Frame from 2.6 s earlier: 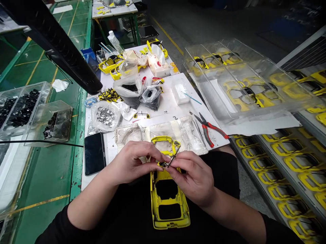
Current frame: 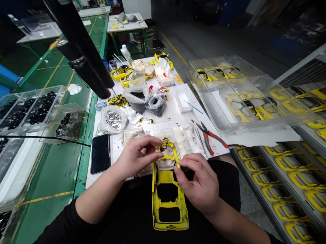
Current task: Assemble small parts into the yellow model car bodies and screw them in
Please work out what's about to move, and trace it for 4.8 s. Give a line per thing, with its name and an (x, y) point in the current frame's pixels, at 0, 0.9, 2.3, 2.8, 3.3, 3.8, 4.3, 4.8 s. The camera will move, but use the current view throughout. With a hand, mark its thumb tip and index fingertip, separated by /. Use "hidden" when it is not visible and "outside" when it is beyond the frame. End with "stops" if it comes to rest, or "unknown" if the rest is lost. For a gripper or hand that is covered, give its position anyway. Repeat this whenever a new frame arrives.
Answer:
yellow model car body: (169, 186) (167, 181) (157, 191) (159, 185) (157, 187) (159, 186) (161, 187) (163, 188)
small black hinge bar with yellow ends: (147, 120) (147, 120) (147, 120) (147, 120) (147, 120) (146, 120) (159, 145) (170, 171)
left hand: (164, 156)/(163, 146) (118, 94)/(115, 97) (139, 185)/(169, 173) (143, 185)/(169, 164) (141, 181)/(167, 167) (145, 180)/(167, 167) (145, 179)/(167, 165) (147, 181)/(169, 165)
right hand: (177, 167)/(178, 164) (174, 177)/(169, 160) (180, 153)/(176, 148) (179, 153)/(177, 147) (149, 119)/(152, 118) (146, 121)/(150, 120) (160, 141)/(158, 140) (175, 167)/(173, 165)

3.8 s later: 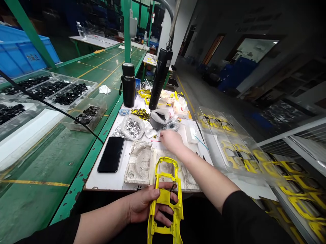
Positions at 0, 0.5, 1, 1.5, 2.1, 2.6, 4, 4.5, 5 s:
yellow model car body: (166, 203) (168, 204) (170, 206) (170, 207) (171, 206) (172, 207) (206, 241) (207, 241) (210, 239)
small black hinge bar with yellow ends: (159, 137) (183, 162) (190, 187) (187, 190) (185, 185) (186, 187) (202, 186) (201, 189) (206, 192)
left hand: (158, 192)/(173, 187) (158, 190)/(174, 185) (161, 193)/(175, 185) (161, 192)/(175, 187) (161, 193)/(176, 191) (162, 193)/(176, 189) (198, 184)/(203, 191) (200, 187)/(201, 188) (206, 190)/(202, 191)
right hand: (159, 138)/(162, 138) (186, 159)/(183, 157) (193, 185)/(194, 182) (190, 184)/(187, 187) (190, 186)/(186, 186) (191, 186)/(188, 188) (203, 193)/(201, 195) (214, 196)/(211, 181) (220, 197)/(210, 187)

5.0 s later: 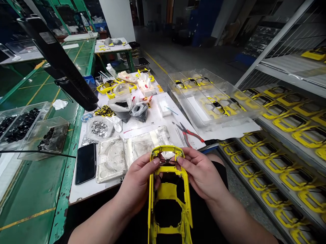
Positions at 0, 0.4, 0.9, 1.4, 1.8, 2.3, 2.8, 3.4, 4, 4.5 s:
yellow model car body: (169, 200) (168, 198) (167, 197) (165, 198) (163, 197) (161, 192) (158, 181) (157, 172) (154, 172) (154, 170)
small black hinge bar with yellow ends: (167, 159) (165, 158) (165, 157) (163, 158) (161, 158) (159, 156) (153, 150) (151, 149) (149, 152) (150, 152)
left hand: (163, 159)/(166, 160) (162, 157)/(160, 153) (161, 155)/(160, 150) (157, 158)/(157, 152) (155, 175)/(158, 153) (150, 168)/(156, 153) (150, 154)/(152, 148) (149, 156)/(151, 144) (146, 158)/(152, 146) (147, 158)/(152, 145)
right hand: (177, 158)/(174, 153) (176, 159)/(175, 150) (175, 158)/(174, 149) (173, 158)/(172, 152) (171, 157)/(171, 152) (169, 155)/(169, 150) (162, 159)/(164, 142) (159, 140)/(160, 134) (119, 107)/(123, 106) (120, 104)/(124, 104)

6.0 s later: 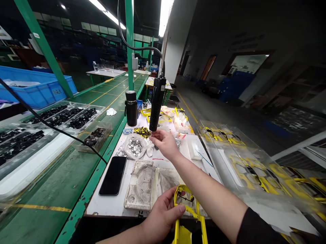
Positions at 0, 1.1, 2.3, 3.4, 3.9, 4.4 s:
yellow model car body: (188, 224) outside stops
black electric screwdriver: (157, 104) (226, 163) (212, 159) (210, 157) (208, 155) (212, 155)
right hand: (149, 138)/(150, 134) (216, 171)/(201, 158) (198, 167)/(194, 163) (196, 163)/(193, 161) (197, 163)/(193, 162) (199, 163)/(195, 164)

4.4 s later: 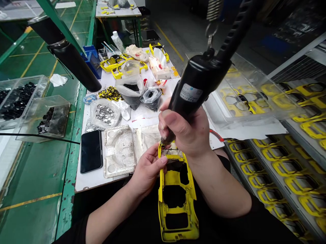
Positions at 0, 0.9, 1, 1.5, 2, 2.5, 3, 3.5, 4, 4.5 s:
small black hinge bar with yellow ends: (171, 149) (171, 149) (171, 149) (170, 150) (173, 150) (170, 148) (167, 145) (165, 150) (168, 152) (165, 153)
black electric screwdriver: (192, 91) (193, 92) (193, 92) (188, 99) (171, 96) (64, 38) stops
left hand: (169, 158)/(168, 144) (169, 157)/(168, 144) (169, 157)/(168, 144) (169, 158)/(169, 144) (169, 158)/(169, 145) (166, 159)/(166, 143) (164, 158)/(166, 142) (161, 169)/(171, 146) (165, 175)/(175, 148) (157, 165)/(171, 142)
right hand: (161, 109)/(164, 112) (162, 108)/(165, 114) (163, 108)/(165, 113) (155, 122)/(161, 117) (150, 106)/(153, 100) (186, 153)/(185, 152) (182, 194)/(172, 171) (182, 206)/(171, 176) (183, 209)/(171, 179) (181, 206)/(168, 182)

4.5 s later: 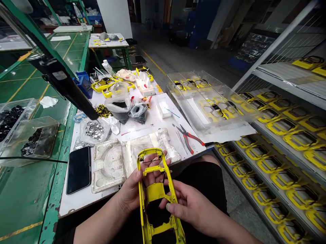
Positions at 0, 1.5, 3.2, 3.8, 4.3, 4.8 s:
yellow model car body: (159, 199) (153, 189) (153, 186) (154, 181) (153, 182) (154, 184)
black electric screwdriver: (67, 87) (67, 87) (67, 87) (67, 87) (67, 87) (40, 55)
left hand: (142, 171)/(157, 150) (147, 176)/(154, 156) (149, 177)/(158, 157) stops
right hand: (166, 209)/(157, 190) (167, 152)/(163, 144) unknown

